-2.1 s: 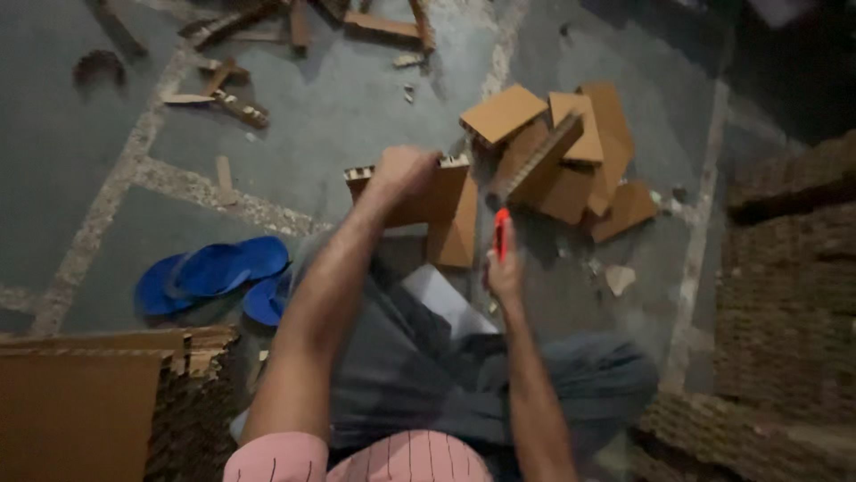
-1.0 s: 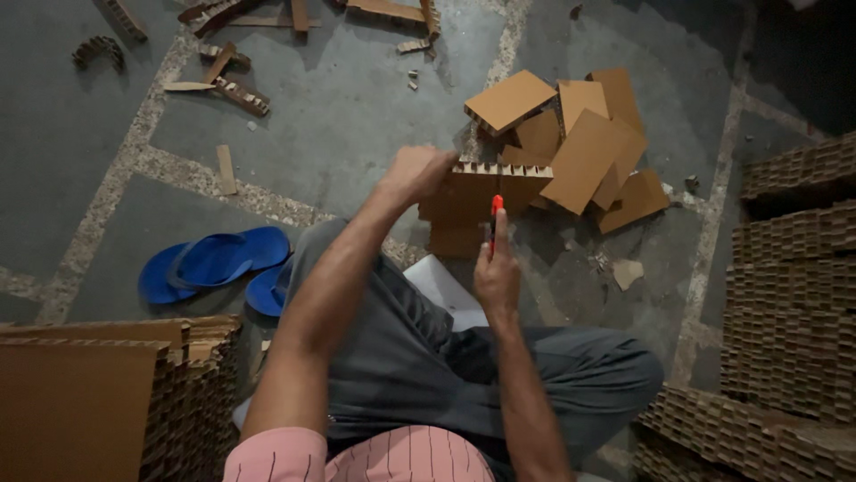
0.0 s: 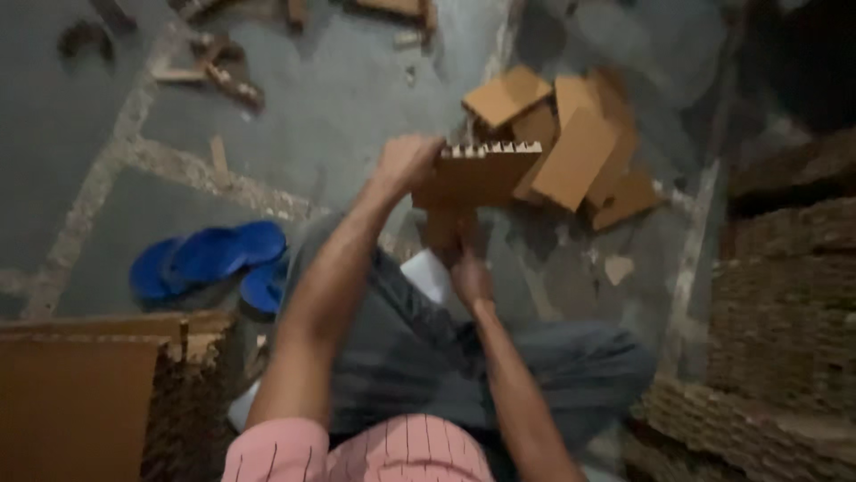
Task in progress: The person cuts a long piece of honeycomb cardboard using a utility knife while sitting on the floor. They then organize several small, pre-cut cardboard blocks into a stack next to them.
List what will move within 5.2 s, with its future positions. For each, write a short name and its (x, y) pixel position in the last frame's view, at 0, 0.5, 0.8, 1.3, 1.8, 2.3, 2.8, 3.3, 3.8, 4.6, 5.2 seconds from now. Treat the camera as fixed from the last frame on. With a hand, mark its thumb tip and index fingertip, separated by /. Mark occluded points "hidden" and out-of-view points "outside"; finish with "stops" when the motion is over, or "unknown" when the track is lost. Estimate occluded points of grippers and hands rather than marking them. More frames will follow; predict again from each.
red utility knife: (493, 208) (496, 221) (497, 205) (456, 227) (436, 246) (439, 275) stops
short honeycomb cardboard piece: (468, 174) (432, 154) (421, 171) (391, 161) (379, 158) (411, 169) (418, 182) (423, 182) (418, 172) (411, 131) (412, 126)
brown cardboard block: hidden (519, 144) (519, 144) (519, 144) (519, 144) (519, 144) (587, 165) (555, 165) (514, 193) hidden hidden
brown cardboard block: (575, 159) (575, 159) (575, 159) (575, 159) (575, 159) (575, 159) (587, 89) hidden hidden hidden hidden
left hand: (431, 163)/(436, 152) (405, 147)/(386, 129) (388, 146)/(384, 137) (348, 129)/(362, 125) (359, 144)/(355, 130) (397, 148)/(391, 136) (406, 167)/(400, 147) (416, 169)/(415, 151) (419, 161)/(406, 144) (448, 182)/(422, 125) (449, 182)/(426, 126)
right hand: (461, 265)/(468, 237) (488, 239)/(500, 220) (484, 223)/(500, 204) (456, 238)/(456, 229) (447, 266)/(452, 256) (490, 174)/(530, 141) (604, 152)/(624, 153) (557, 174)/(569, 140) (500, 200)/(539, 167) (533, 163)/(574, 117) (532, 81)/(552, 91)

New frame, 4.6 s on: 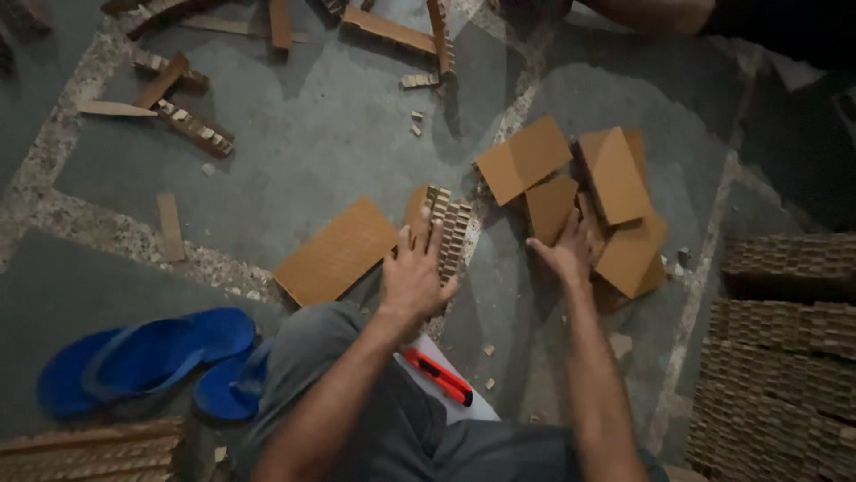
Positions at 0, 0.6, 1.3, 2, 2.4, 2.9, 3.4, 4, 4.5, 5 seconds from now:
stack of honeycomb cardboard blocks: (444, 238) (445, 237) (445, 237) (446, 245) (439, 257) (447, 260) (447, 256) (449, 256) (458, 254) (456, 257)
brown cardboard block: (522, 159) (522, 159) (541, 185) (481, 272) hidden hidden hidden hidden hidden hidden
brown cardboard block: (614, 175) (614, 175) (614, 175) (614, 175) (614, 175) (623, 181) (642, 257) (616, 248) (654, 282) (521, 276)
left hand: (456, 282)/(434, 218) (457, 283)/(440, 220) (457, 289)/(438, 223) (464, 273)/(435, 215) (467, 302)/(451, 238) (476, 301)/(456, 239) (475, 299)/(456, 237) (476, 298)/(457, 235) (483, 297)/(467, 232) (483, 297)/(464, 233)
right hand: (531, 243)/(579, 206) (540, 159)/(555, 166) (549, 193)/(549, 155) (481, 275)/(518, 249) (510, 269)/(505, 260) (590, 215)/(634, 193) (614, 269)/(640, 263) (592, 267)/(603, 256) (619, 286)/(619, 284) (513, 299)/(562, 266)

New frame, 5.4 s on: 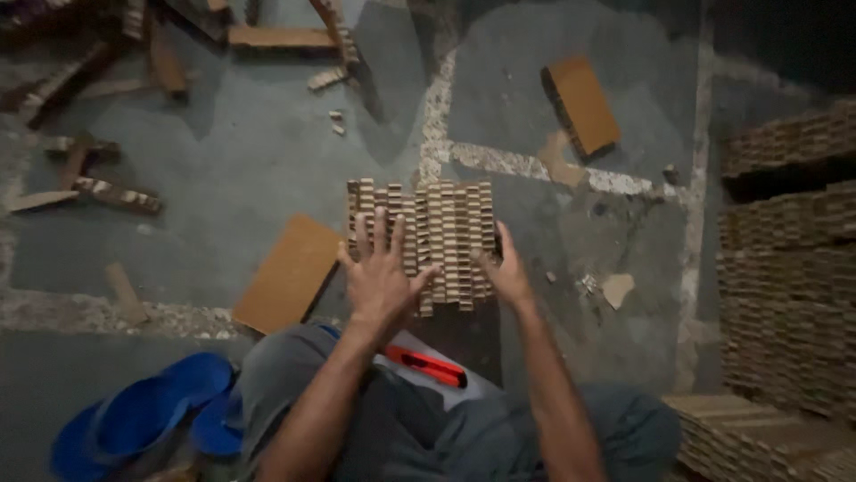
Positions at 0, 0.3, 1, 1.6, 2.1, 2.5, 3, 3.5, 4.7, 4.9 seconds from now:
stack of honeycomb cardboard blocks: (421, 244) (425, 251) (432, 248) (428, 259) (439, 270) (423, 277) (461, 274) (473, 259) (471, 271) (460, 278)
brown cardboard block: (580, 106) (580, 106) (524, 201) (521, 275) hidden hidden hidden hidden hidden hidden
left hand: (437, 272)/(399, 221) (436, 275)/(399, 225) (435, 277)/(403, 223) (379, 282)/(353, 247) (373, 302)/(383, 281) (373, 301)/(349, 273) (399, 291)/(382, 263) (386, 305)/(380, 257) (397, 296)/(385, 271) (395, 296)/(380, 286)
right hand: (478, 252)/(499, 224) (544, 178)/(564, 161) (524, 253)/(518, 258) (479, 272)/(486, 250) (480, 320)/(492, 301) (493, 322)/(502, 299) (493, 303)/(498, 292) (487, 310)/(518, 281) (514, 312)/(518, 298) (491, 312)/(489, 318)

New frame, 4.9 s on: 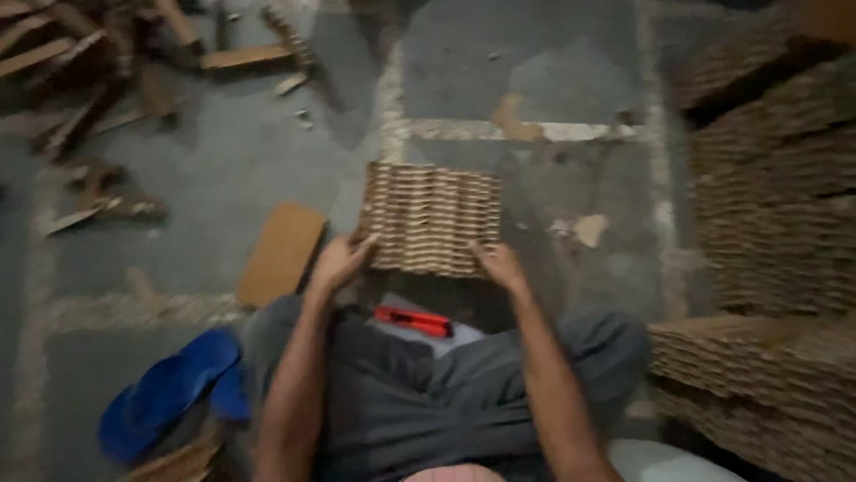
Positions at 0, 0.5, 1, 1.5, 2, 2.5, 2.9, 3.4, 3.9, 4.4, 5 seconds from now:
red utility knife: (413, 321) (413, 321) (413, 321) (413, 321) (413, 321) (413, 321) (413, 321) (367, 298) (360, 289) (345, 280) (210, 262)
stack of honeycomb cardboard blocks: (432, 221) (605, 181) (718, 257) (750, 252) (765, 258) (748, 269) hidden hidden hidden hidden hidden
flat brown cardboard block: (281, 256) (281, 256) (281, 256) (281, 256) (281, 256) (281, 256) (281, 256) (281, 256) (281, 256) (281, 256) (231, 237)
left hand: (373, 243)/(362, 243) (491, 211)/(482, 198) (606, 252)/(601, 250) (631, 276)/(652, 240) (633, 276)/(662, 245) (639, 259)/(641, 253) (506, 273)/(506, 234) outside outside outside outside
right hand: (469, 246)/(474, 256) (625, 260)/(678, 214) (710, 264)/(774, 254) (732, 268)/(775, 255) (744, 270)/(786, 257) (728, 283)/(769, 272) (559, 260)/(575, 222) (368, 309)/(362, 279) (376, 300)/(361, 272) (360, 294)/(353, 273) (238, 262)/(211, 249)

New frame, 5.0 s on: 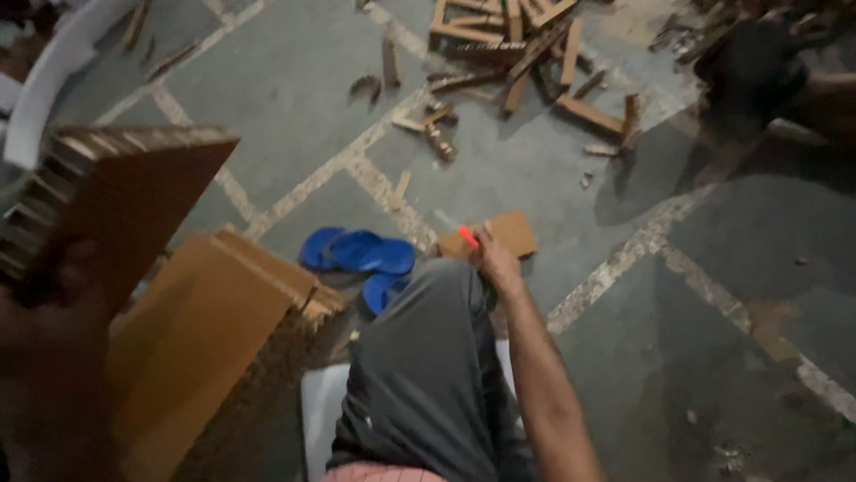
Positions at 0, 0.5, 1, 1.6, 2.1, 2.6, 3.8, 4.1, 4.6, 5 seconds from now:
red utility knife: (469, 238) (589, 291) (607, 325) (607, 352) (570, 360) (621, 394) (649, 340) (611, 361) (675, 409) outside
flat brown cardboard block: (492, 238) (591, 291) (598, 312) (604, 332) (613, 322) (609, 335) stops
long honeycomb cardboard sheet: (114, 221) (321, 100) (409, 146) (615, 169) (455, 199) (451, 210) (473, 206) (461, 210) (462, 210) (414, 185)
thin cardboard offcut strip: hidden hidden hidden hidden hidden hidden hidden (661, 334) (649, 392) (777, 454)
left hand: (85, 293)/(57, 257) (426, 56)/(425, 15) (855, 120)/outside outside (613, 268)/(617, 257) (604, 283)/(616, 266) (624, 273)/(628, 261) (612, 284)/(618, 271) (615, 283)/(620, 268) (620, 276)/(635, 265)
right hand: (481, 255)/(478, 232) (603, 311)/(603, 287) (614, 342)/(621, 319) (612, 368)/(619, 342) (574, 366)/(582, 344) (607, 393)/(629, 385) (624, 364)/(658, 335) (594, 384)/(617, 361) (653, 418)/(682, 412) (795, 459)/(782, 459)

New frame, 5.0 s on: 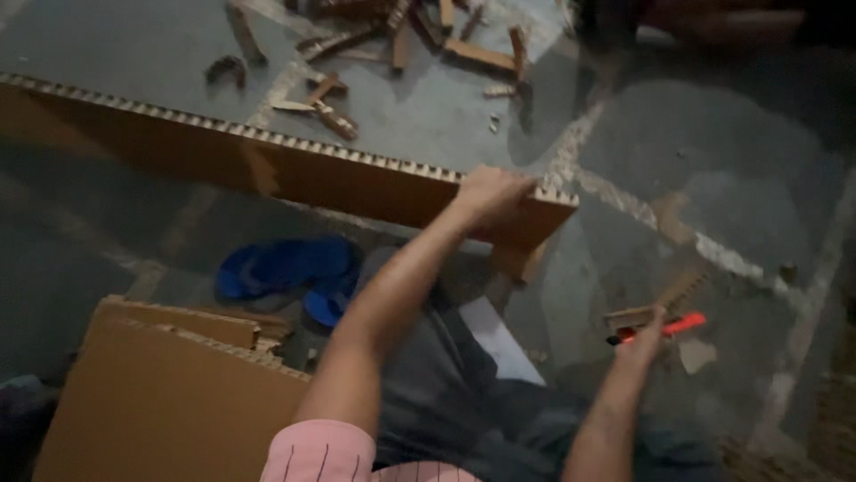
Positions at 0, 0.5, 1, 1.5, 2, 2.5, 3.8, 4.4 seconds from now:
red utility knife: (665, 328) (608, 217) (565, 252) (556, 231) (752, 361) outside (559, 286) (627, 262)
long honeycomb cardboard sheet: (281, 167) (311, 169) (353, 173) (360, 177) (409, 189) (435, 186) (363, 167) (372, 172)
brown cardboard block: hidden hidden hidden hidden hidden (621, 175) (612, 249) (607, 248)
left hand: (522, 202)/(531, 188) (487, 214)/(497, 185) (513, 209)/(515, 188) (513, 205)/(519, 185) (499, 214)/(526, 191) (533, 211)/(538, 178) (528, 191)/(528, 179) (520, 192)/(523, 175)
right hand: (668, 301)/(659, 302) (579, 228)/(589, 205) (550, 283)/(575, 252) (539, 257)/(563, 222) (503, 292)/(516, 273) outside (541, 286)/(547, 286) (632, 288)/(632, 255)

